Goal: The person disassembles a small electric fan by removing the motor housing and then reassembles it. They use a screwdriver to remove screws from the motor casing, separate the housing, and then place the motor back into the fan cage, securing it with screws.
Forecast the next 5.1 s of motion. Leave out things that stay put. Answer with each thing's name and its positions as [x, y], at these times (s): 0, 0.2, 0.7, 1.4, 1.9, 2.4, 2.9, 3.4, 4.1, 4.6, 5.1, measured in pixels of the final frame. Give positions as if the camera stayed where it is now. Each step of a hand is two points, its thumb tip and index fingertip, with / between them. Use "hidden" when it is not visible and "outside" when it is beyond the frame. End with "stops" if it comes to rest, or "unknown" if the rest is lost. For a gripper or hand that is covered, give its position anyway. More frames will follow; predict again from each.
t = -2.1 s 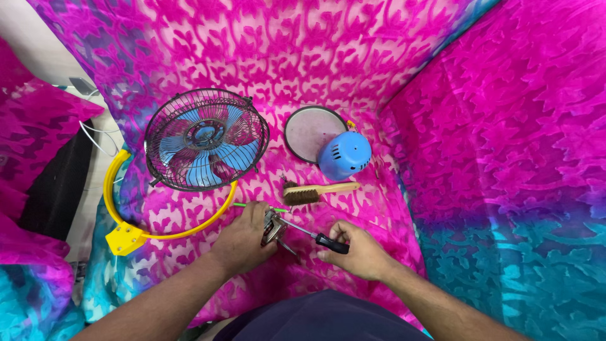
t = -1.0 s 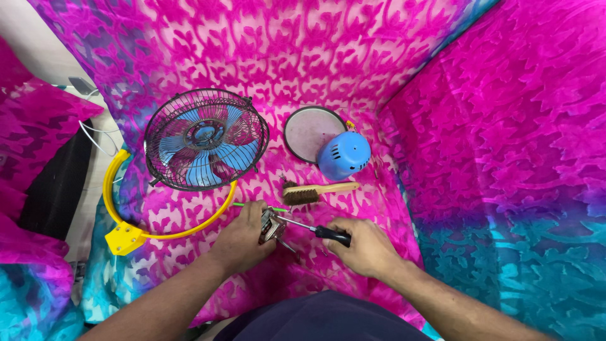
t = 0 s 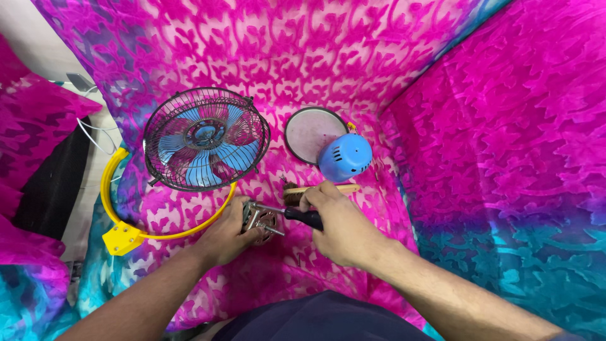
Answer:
black-handled screwdriver: [289, 214] [290, 209] [293, 204] [297, 205] [300, 211] [301, 214] [304, 209] [305, 210] [303, 209] [304, 209] [304, 221]
right hand: [317, 229]/[307, 209] [303, 218]/[311, 203] [306, 213]/[311, 195] [319, 190]/[328, 189] [315, 205]/[326, 203] [322, 213]/[336, 224] [323, 210]/[338, 208] [328, 208]/[341, 222] [321, 218]/[331, 204] [324, 221]/[333, 207] [318, 242]/[329, 213]

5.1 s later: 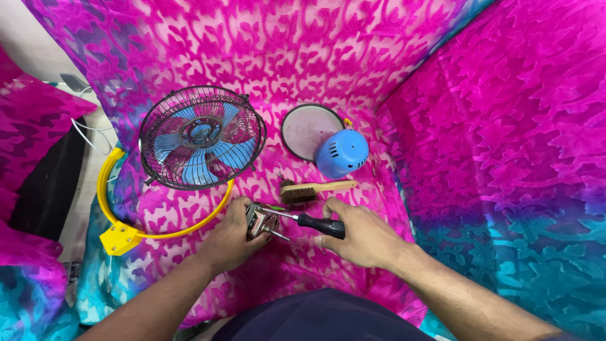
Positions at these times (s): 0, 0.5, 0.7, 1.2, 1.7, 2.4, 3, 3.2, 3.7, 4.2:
black-handled screwdriver: [304, 220] [304, 228] [302, 228] [299, 229] [300, 231] [300, 231] [296, 231] [296, 232] [296, 226] [297, 231]
left hand: [268, 234]/[250, 200] [265, 245]/[251, 208] [265, 245]/[252, 206] [264, 244]/[248, 207] [265, 246]/[249, 215] [265, 245]/[249, 210] stops
right hand: [318, 241]/[329, 211] [319, 252]/[331, 227] [316, 242]/[330, 236] [307, 241]/[318, 243] [311, 248]/[323, 238] [309, 242]/[315, 246] [302, 242]/[305, 248] [305, 251]/[314, 245] [303, 235]/[311, 237] [299, 245]/[306, 247]

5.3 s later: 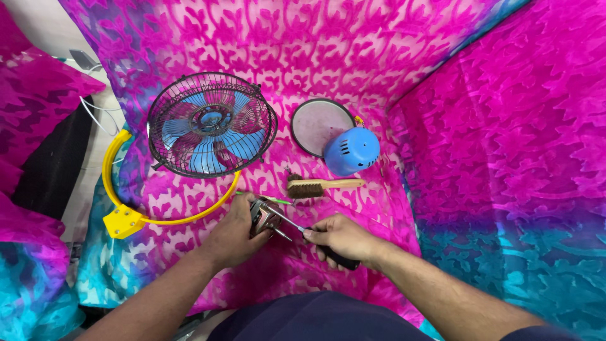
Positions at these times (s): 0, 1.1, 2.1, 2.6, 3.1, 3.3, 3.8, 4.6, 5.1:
metal fan motor: [265, 217] [264, 220] [272, 222] [309, 215] [310, 216] [295, 220] [279, 209] [268, 138] [297, 145]
black-handled screwdriver: [311, 235] [322, 240] [357, 226] [377, 245] stops
blue plastic motor housing: [352, 151] [352, 151] [352, 151] [352, 151] [352, 151] [352, 151] [356, 156] [340, 153] [337, 152]
left hand: [269, 233]/[253, 195] [270, 238]/[258, 204] [278, 240]/[263, 199] [300, 200]/[301, 190] [296, 214]/[295, 200] [297, 216]/[286, 201] [270, 192]/[279, 195] [234, 120]/[265, 117] [302, 141]/[291, 110]
right hand: [307, 233]/[312, 248] [310, 234]/[316, 249] [349, 228]/[359, 244] [302, 249]/[310, 191] [296, 244]/[308, 206] [293, 247]/[301, 206] [338, 180]/[363, 130] [390, 145]/[347, 151] [384, 145]/[334, 151]

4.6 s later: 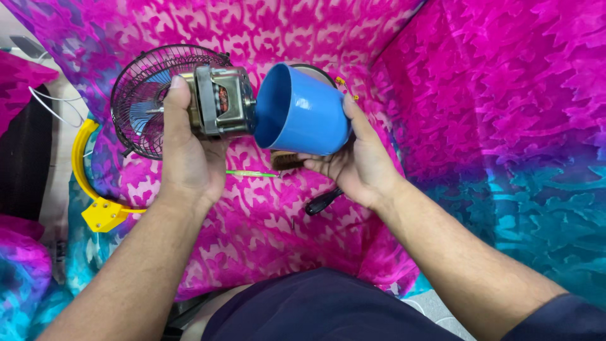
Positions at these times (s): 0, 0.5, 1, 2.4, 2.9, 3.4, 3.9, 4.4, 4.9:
metal fan motor: [218, 101] [246, 104] [276, 108] [289, 117] [286, 123] [287, 127] [299, 157] [286, 181] [285, 188]
blue plastic motor housing: [301, 111] [295, 110] [302, 121] [290, 125] [288, 118] [289, 124] [301, 154] [288, 180] [286, 185]
left hand: [173, 83]/[212, 79] [243, 96]/[238, 68] [301, 133]/[271, 70] [286, 141]/[271, 104] [279, 142]/[264, 98] [279, 151]/[265, 96] [317, 194]/[288, 135] [302, 210]/[278, 159] [300, 218]/[276, 158]
right hand: [353, 96]/[312, 110] [343, 96]/[297, 111] [335, 110]/[285, 117] [315, 124]/[287, 129] [310, 114]/[293, 101] [312, 104]/[297, 91] [317, 140]/[301, 147] [293, 187]/[302, 162] [283, 187]/[293, 188]

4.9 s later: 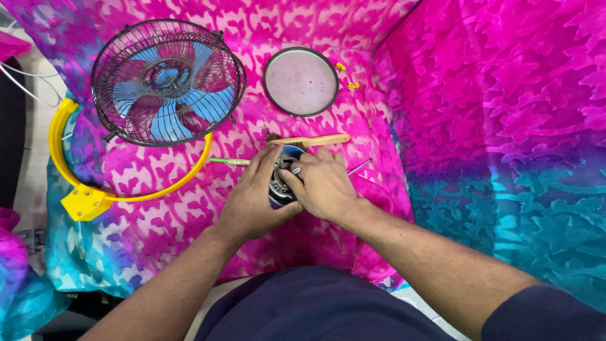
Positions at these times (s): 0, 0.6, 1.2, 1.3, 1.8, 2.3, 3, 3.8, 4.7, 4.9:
metal fan motor: [285, 176] [290, 179] [301, 153] [309, 134] [316, 126] hidden hidden hidden hidden hidden
blue plastic motor housing: [287, 173] [292, 173] [285, 157] [279, 140] [289, 128] [289, 104] [285, 152] [304, 142] [279, 154] [280, 154]
left hand: [300, 208]/[277, 144] [304, 209]/[286, 145] [305, 203]/[264, 121] [298, 178]/[243, 108] [244, 97]/[291, 126] [258, 84]/[261, 80] [299, 181]/[268, 123] [297, 194]/[282, 140] [289, 180]/[285, 134] [280, 172]/[280, 140]
right hand: [283, 175]/[293, 176] [291, 175]/[302, 181] [312, 136]/[315, 163] [321, 118]/[319, 149] [333, 104]/[323, 131] [342, 88]/[327, 106] [287, 163]/[297, 126] [300, 153]/[318, 107] [278, 179]/[296, 111] [279, 181]/[302, 122]

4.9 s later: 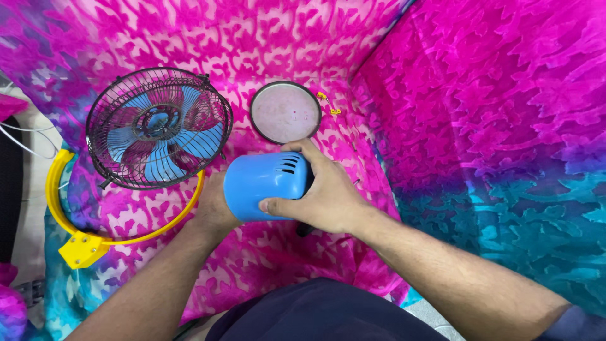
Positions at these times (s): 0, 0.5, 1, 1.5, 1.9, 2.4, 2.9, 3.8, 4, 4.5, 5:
black-handled screwdriver: [305, 229] [305, 229] [305, 229] [334, 202] [341, 191] [327, 174] [301, 180] [312, 181] [303, 179] [299, 189] [309, 179]
blue plastic motor housing: [267, 186] [270, 161] [280, 143] [241, 136] [228, 116] [213, 114] [210, 115] [209, 119] [220, 126] stops
left hand: [270, 203]/[267, 172] [287, 185]/[279, 144] [217, 136]/[280, 143] [199, 122]/[241, 117] [185, 102]/[235, 100] [197, 104]/[213, 103] [203, 113]/[192, 104] [209, 117]/[195, 98] [229, 124]/[203, 102] [218, 123]/[206, 102] [229, 135]/[217, 103]
right hand: [266, 212]/[284, 155] [284, 185]/[286, 124] [271, 186]/[296, 112] [299, 241]/[295, 222] [316, 219]/[323, 213] [340, 220]/[327, 199] [312, 209]/[320, 218] [321, 192]/[311, 208] [312, 205]/[316, 197] [308, 213]/[307, 219] [306, 198]/[325, 195]

